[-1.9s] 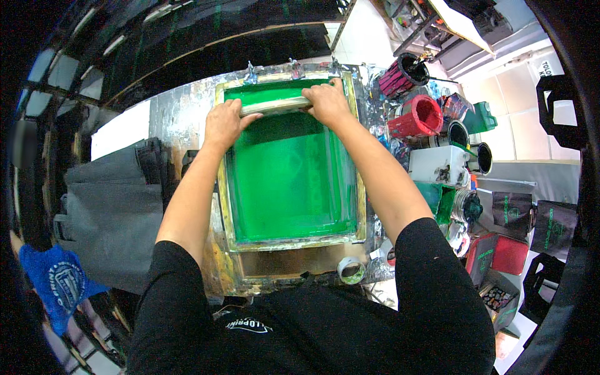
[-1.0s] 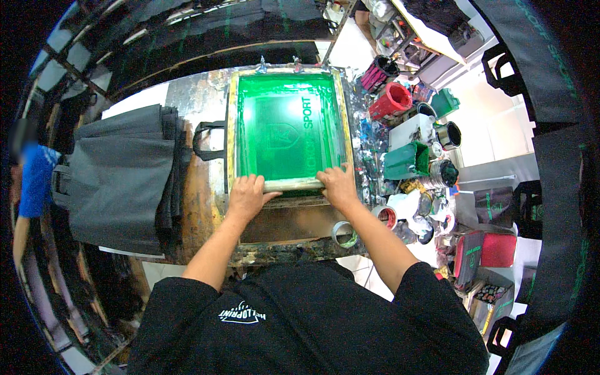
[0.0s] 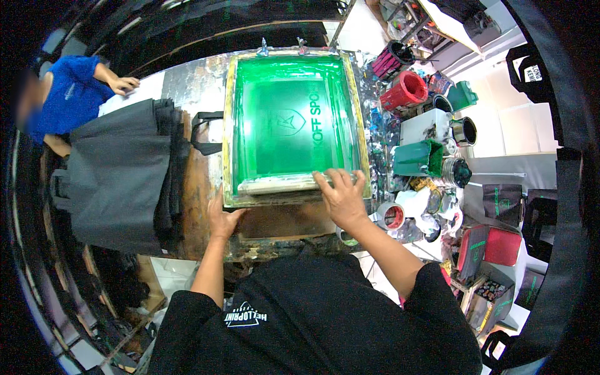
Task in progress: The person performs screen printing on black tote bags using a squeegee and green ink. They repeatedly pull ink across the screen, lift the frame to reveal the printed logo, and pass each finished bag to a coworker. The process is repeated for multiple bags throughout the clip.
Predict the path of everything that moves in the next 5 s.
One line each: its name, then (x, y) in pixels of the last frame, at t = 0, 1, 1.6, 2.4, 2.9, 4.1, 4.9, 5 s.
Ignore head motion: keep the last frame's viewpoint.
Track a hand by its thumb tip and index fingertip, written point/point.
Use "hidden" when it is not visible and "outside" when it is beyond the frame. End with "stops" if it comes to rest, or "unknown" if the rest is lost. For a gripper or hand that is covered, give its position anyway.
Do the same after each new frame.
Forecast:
wooden squeegee: (286, 185) (290, 23) (283, 21) (297, 34) (302, 26) (282, 18) (285, 9) (282, 6)
screen printing frame with green ink: (292, 128) (295, 64) (291, 60) (289, 66) (289, 54) (288, 56) (296, 47) (291, 44)
black tote bag: (208, 133) (295, 129) (197, 134) (96, 126) (96, 126) hidden hidden hidden
black tote bag: (120, 178) (120, 178) (120, 178) (120, 178) (121, 169) (267, 125) (292, 126) (292, 124)
left hand: (245, 210)/(223, 186) (247, 175)/(223, 164) (108, 133)/(111, 131) (152, 237)/(126, 220) (144, 235)/(136, 211) (315, 185)/(313, 155) (326, 209)/(324, 169) (327, 206)/(321, 164)
right hand: (327, 192)/(316, 174) (311, 28)/(353, 15) (316, 25)/(353, 15) (347, 40)/(369, 21) (352, 32)/(371, 20) (315, 19)/(350, 9) outside/(355, 4) outside/(356, 2)

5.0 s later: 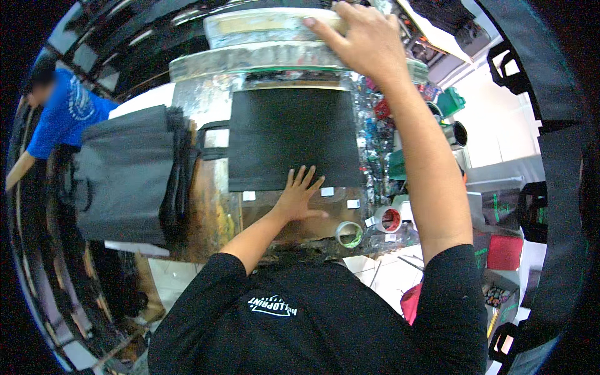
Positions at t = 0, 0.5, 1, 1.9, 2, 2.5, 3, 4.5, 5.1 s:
wooden squeegee: (283, 27) (285, 43) (287, 152) (281, 110) (283, 95) (280, 77) (283, 81) (290, 190) (289, 176)
screen printing frame with green ink: (291, 60) (282, 73) (288, 132) (292, 136) (293, 135) stops
black tote bag: (292, 139) (291, 135) (215, 140) stops
left hand: (325, 215)/(320, 176) (305, 214)/(291, 174) (205, 191)/(234, 183) (219, 199)/(239, 205) (219, 198)/(239, 206) (231, 167)/(232, 189) (273, 85)/(255, 80) (254, 207)/(233, 185) (240, 201)/(219, 179)
right hand: (309, 21)/(343, 22) (316, 51)/(346, 40) (317, 163)/(323, 139) (305, 123)/(308, 104) (305, 107)/(308, 89) (302, 86)/(305, 68) (306, 90)/(304, 74) (317, 200)/(315, 184) (321, 183)/(325, 162)

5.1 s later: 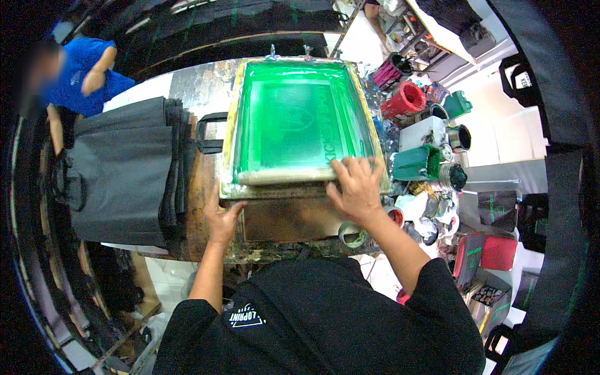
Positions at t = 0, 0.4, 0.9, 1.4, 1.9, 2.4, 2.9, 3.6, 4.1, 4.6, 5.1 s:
wooden squeegee: (295, 175) (298, 60) (301, 35) (293, 24) (289, 30) (314, 31) (313, 31) (293, 41) (304, 36) (302, 37) (294, 37)
screen printing frame with green ink: (300, 128) (306, 87) (302, 73) (300, 60) (288, 58) (305, 58) (305, 58) (302, 76) stops
black tote bag: (213, 133) (213, 133) (298, 136) (192, 135) (27, 139) (27, 139) (27, 139) (27, 139) hidden hidden hidden
black tote bag: (120, 176) (120, 176) (120, 176) (120, 176) (120, 176) (117, 175) (105, 182) (280, 137) (285, 148) (294, 135) (296, 135)
left hand: (241, 199)/(219, 177) (238, 132)/(197, 114) (242, 170)/(233, 167) (100, 126)/(103, 126) (93, 183)/(87, 186) (156, 238)/(138, 208) (145, 204)/(144, 180) (315, 169)/(318, 152) (328, 212)/(320, 175) (325, 171)/(324, 152) (331, 181)/(328, 160)
right hand: (328, 184)/(333, 162) (329, 63)/(359, 55) (331, 32)/(362, 34) (335, 21)/(367, 27) (344, 29)/(371, 31) (359, 34)/(377, 27) (362, 36)/(379, 29) (334, 43)/(365, 46) (334, 33)/(364, 37) (331, 36)/(363, 37) (334, 37)/(366, 40)

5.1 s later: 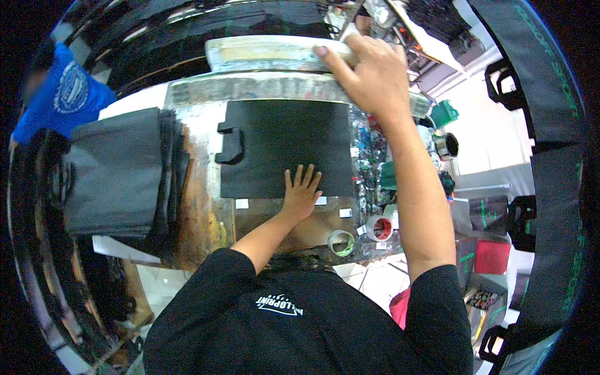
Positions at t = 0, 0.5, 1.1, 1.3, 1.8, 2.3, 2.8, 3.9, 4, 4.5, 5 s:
wooden squeegee: (283, 53) (283, 57) (281, 165) (287, 158) (280, 169) (279, 96) (275, 87) (284, 157) (286, 171) (283, 194) (287, 202)
screen printing frame with green ink: (291, 89) (287, 90) (283, 138) (286, 140) stops
black tote bag: (287, 148) (285, 143) (220, 131) stops
left hand: (321, 193)/(318, 172) (317, 220)/(309, 192) (204, 202)/(237, 193) (212, 202)/(240, 199) (216, 204)/(236, 208) (216, 209)/(230, 221) (246, 159)/(234, 168) (275, 164)/(256, 158) (276, 178)/(256, 172) (268, 211)/(249, 186) (236, 222)/(222, 198)
right hand: (320, 54)/(351, 56) (322, 59)/(351, 59) (320, 174)/(322, 154) (322, 177)/(324, 156) (312, 178)/(311, 162) (307, 105)/(305, 87) (302, 92)/(302, 80) (312, 157)/(308, 150) (314, 171)/(310, 164) (315, 199)/(310, 187) (315, 211)/(306, 197)

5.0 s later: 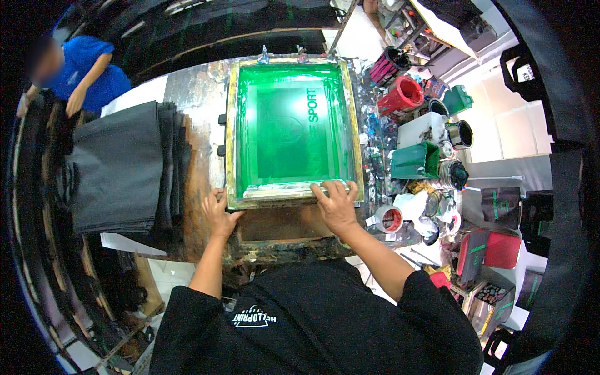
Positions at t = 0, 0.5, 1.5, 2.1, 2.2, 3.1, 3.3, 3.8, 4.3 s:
wooden squeegee: (292, 191) (285, 85) (281, 16) (288, 35) (288, 34) (317, 27) (282, 30) (288, 33) (280, 33)
screen printing frame with green ink: (292, 131) (295, 111) (288, 60) (289, 64) (289, 63) (314, 55) (285, 55) (289, 60) (285, 61)
black tote bag: (222, 121) (222, 121) (214, 141) hidden hidden hidden hidden hidden hidden
left hand: (242, 211)/(227, 188) (212, 135)/(185, 115) (125, 136)/(126, 135) (109, 192)/(92, 199) (117, 195)/(98, 199) outside (146, 201)/(139, 187) (160, 210)/(145, 191) (150, 196)/(143, 193)
right hand: (322, 200)/(313, 186) (324, 95)/(343, 73) (316, 13)/(350, 14) (339, 31)/(363, 26) (341, 32)/(363, 27) (363, 34)/(385, 31) (332, 29)/(357, 27) (336, 31)/(362, 29) (335, 28)/(360, 22)

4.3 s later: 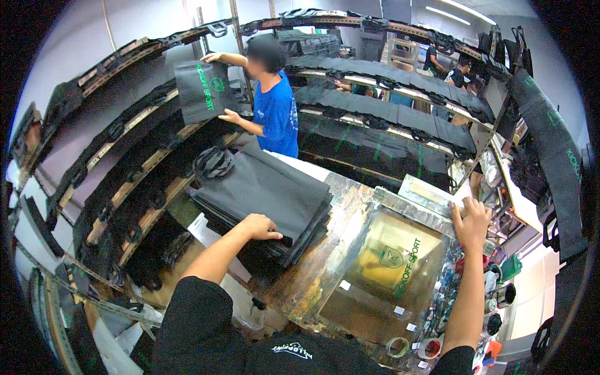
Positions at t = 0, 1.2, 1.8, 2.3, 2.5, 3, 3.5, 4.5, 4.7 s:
wooden squeegee: (429, 197) (430, 192) (435, 192) (434, 191) (434, 189) (439, 188) (436, 188) (387, 277) (382, 283)
screen printing frame with green ink: (417, 213) (416, 207) (421, 208) (420, 208) (427, 209) (435, 210) (429, 210) (399, 259) (398, 258)
black tote bag: (265, 194) (356, 235) (367, 245) (384, 246) (397, 251) (402, 259) (396, 261) (349, 236) (349, 236)
left hand: (281, 239)/(272, 233) (387, 274)/(396, 265) (384, 302)/(391, 280) (383, 312)/(391, 287) (386, 317)/(394, 290) (391, 328)/(398, 301) (390, 334)/(398, 305) (327, 269)/(336, 281) (327, 270)/(337, 283)
right hand: (455, 205)/(466, 204) (455, 199)/(466, 200) (460, 200)/(469, 201) (456, 200)/(469, 197) (451, 195)/(464, 196) (452, 189)/(464, 192) (453, 194)/(466, 193) (405, 296)/(411, 279) (401, 301)/(408, 284)

